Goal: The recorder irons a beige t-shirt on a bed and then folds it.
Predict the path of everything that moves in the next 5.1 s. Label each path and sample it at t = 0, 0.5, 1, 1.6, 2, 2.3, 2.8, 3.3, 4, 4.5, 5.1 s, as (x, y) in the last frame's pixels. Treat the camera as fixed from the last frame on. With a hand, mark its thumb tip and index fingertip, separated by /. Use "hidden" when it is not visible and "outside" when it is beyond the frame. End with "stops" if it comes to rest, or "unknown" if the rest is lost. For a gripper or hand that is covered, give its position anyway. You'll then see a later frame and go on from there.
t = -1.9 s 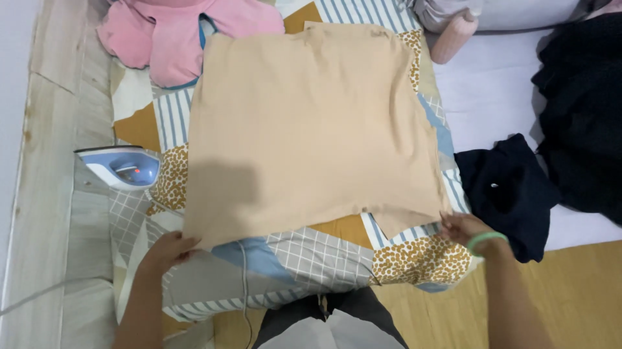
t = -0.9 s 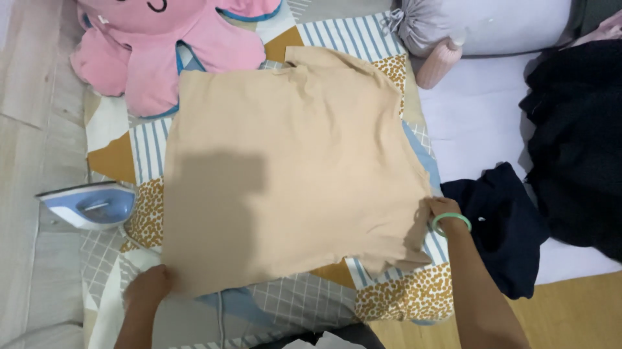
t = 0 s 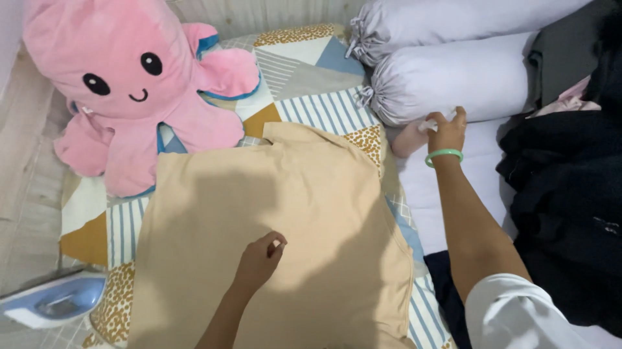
beige t-shirt: (272, 247) (272, 247) (272, 247) (272, 247) (272, 247) (272, 247) (272, 247) (272, 247) (265, 256) (269, 239) (272, 219)
pink spray bottle: (413, 137) (336, 266) outside outside outside outside (433, 234) (482, 230) (469, 221) stops
left hand: (282, 248)/(283, 248) (352, 268)/(337, 206) (259, 326)/(264, 325) outside outside (303, 286)/(283, 267) (330, 264)/(317, 230) (215, 319)/(210, 302) outside (125, 309)/(130, 301) (150, 281)/(144, 275)
right hand: (428, 132)/(429, 119) (362, 230)/(352, 216) (404, 254)/(409, 225) (454, 300)/(449, 288) (419, 297)/(417, 284) (331, 331)/(334, 281) (423, 222)/(447, 209) (505, 220)/(513, 223) outside (436, 285)/(430, 287) (425, 254)/(423, 257)

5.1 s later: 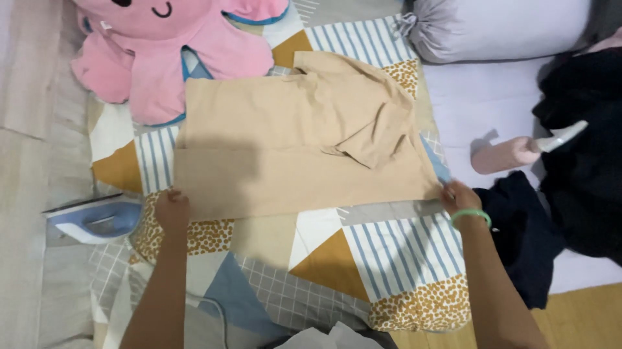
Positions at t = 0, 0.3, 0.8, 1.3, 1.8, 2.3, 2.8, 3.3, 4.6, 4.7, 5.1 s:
beige t-shirt: (301, 143) (309, 140) (304, 167) (299, 175) (299, 171) (303, 165) (303, 164) (303, 172) (300, 171) (302, 171) (294, 178)
left hand: (183, 197)/(176, 192) (184, 204)/(178, 203) (168, 259)/(169, 255) (175, 261)/(175, 270) (307, 224)/(307, 202) (210, 225)/(181, 211) (191, 228)/(174, 222) (369, 185)/(371, 192) (344, 193)/(338, 190) (350, 206)/(338, 198) (309, 219)/(302, 218)
right hand: (451, 184)/(448, 186) (441, 196)/(433, 200) (457, 197)/(467, 192) (458, 216)/(457, 215) (323, 223)/(320, 206) (445, 210)/(462, 197) (446, 199)/(456, 196) (386, 175)/(386, 183) (411, 169)/(422, 149) (416, 184)/(422, 164) (437, 212)/(453, 209)

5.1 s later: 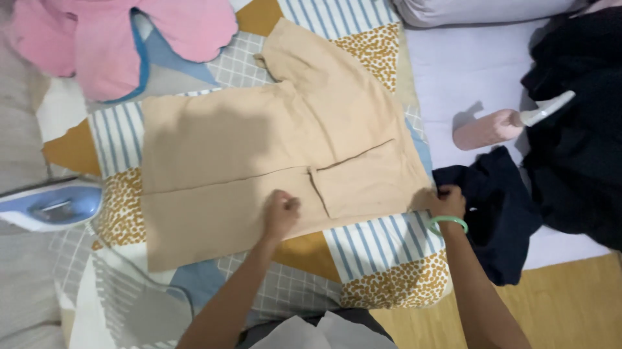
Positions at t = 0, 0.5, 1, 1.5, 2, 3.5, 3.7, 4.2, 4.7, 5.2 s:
beige t-shirt: (282, 157) (299, 156) (287, 157) (298, 151) (293, 146) (298, 187) (297, 189) (298, 188) (300, 184) (286, 187)
left hand: (297, 201)/(290, 199) (179, 245)/(166, 256) (225, 218)/(213, 212) (184, 188)/(174, 181) (170, 101)/(173, 76) (152, 244)/(158, 235) (156, 219)/(155, 203) (155, 185)/(143, 173) (187, 225)/(175, 223) (324, 134)/(316, 131)
right hand: (428, 191)/(444, 188) (447, 206)/(450, 211) (404, 195)/(411, 196) (424, 157)/(442, 153) (372, 78)/(377, 66) (420, 186)/(420, 182) (426, 161)/(433, 148) (409, 118)/(418, 117) (403, 172)/(410, 165) (401, 176)/(402, 181)

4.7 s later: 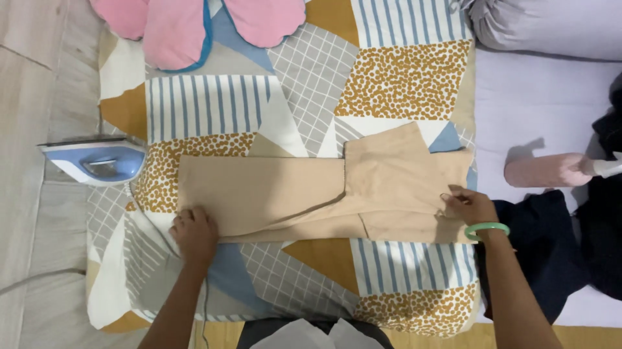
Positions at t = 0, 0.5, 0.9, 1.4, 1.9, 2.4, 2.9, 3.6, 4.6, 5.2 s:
beige t-shirt: (328, 194) (314, 194) (321, 198) (330, 187) (331, 184) (329, 183) (334, 187) (312, 189) (313, 188) (318, 187)
left hand: (210, 217)/(199, 213) (365, 148)/(356, 143) (355, 245)/(364, 234) (196, 151)/(199, 136) (186, 150)/(181, 145) (236, 193)/(208, 176) (257, 169)/(242, 149) (351, 254)/(367, 248) (364, 200)/(373, 178) (217, 200)/(184, 186)
right hand: (440, 201)/(448, 194) (437, 206)/(438, 210) (456, 202)/(446, 203) (455, 158)/(466, 158) (458, 125)/(464, 131) (408, 162)/(418, 136) (361, 173)/(371, 145) (422, 199)/(411, 193) (447, 173)/(455, 175) (379, 215)/(398, 182)

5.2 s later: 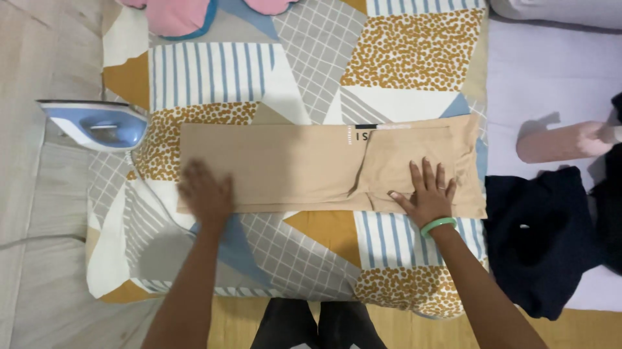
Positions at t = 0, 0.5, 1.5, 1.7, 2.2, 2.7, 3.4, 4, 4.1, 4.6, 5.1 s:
beige t-shirt: (330, 168) (364, 168) (380, 170) (379, 171) (414, 152) (466, 153) (397, 163) (386, 171) (355, 171) (337, 168) (329, 160)
left hand: (231, 176)/(198, 161) (289, 171)/(283, 148) (291, 151)/(280, 132) (292, 154)/(282, 154) (365, 139)/(354, 126) (451, 159)/(447, 145) (322, 140)/(310, 130) (307, 156)/(310, 144) (237, 164)/(238, 150) (239, 206)/(240, 195) (190, 136)/(188, 133)
right hand: (392, 196)/(413, 163) (367, 150)/(345, 153) (371, 174)/(373, 160) (376, 178)/(389, 160) (397, 160)/(392, 148) (470, 179)/(473, 175) (405, 188)/(413, 166) (419, 197)/(419, 175) (427, 204)/(428, 181) (441, 202)/(443, 181) (474, 119)/(475, 116)

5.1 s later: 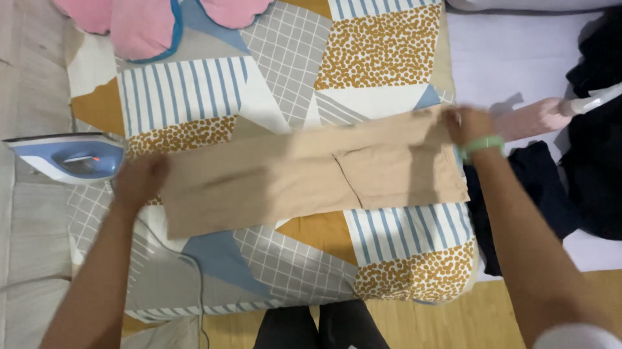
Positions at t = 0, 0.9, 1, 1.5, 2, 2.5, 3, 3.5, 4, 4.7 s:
beige t-shirt: (313, 173) (305, 138) (309, 136) (311, 134) (309, 144) (315, 154) (311, 174) (309, 182) (316, 177) (309, 175)
left hand: (169, 165)/(166, 163) (187, 162)/(185, 158) (191, 160)/(187, 154) (180, 197)/(162, 204) (186, 157)/(176, 138) (184, 93)/(183, 82) (156, 210)/(148, 204) (164, 217)/(166, 204) (177, 154)/(174, 148) (352, 158)/(346, 148)
right hand: (446, 118)/(446, 115) (419, 120)/(421, 109) (421, 121)/(422, 112) (460, 179)/(469, 166) (444, 137)/(455, 118) (408, 59)/(414, 62) (468, 179)/(462, 169) (456, 183)/(449, 174) (439, 118)/(454, 113) (428, 151)/(445, 143)

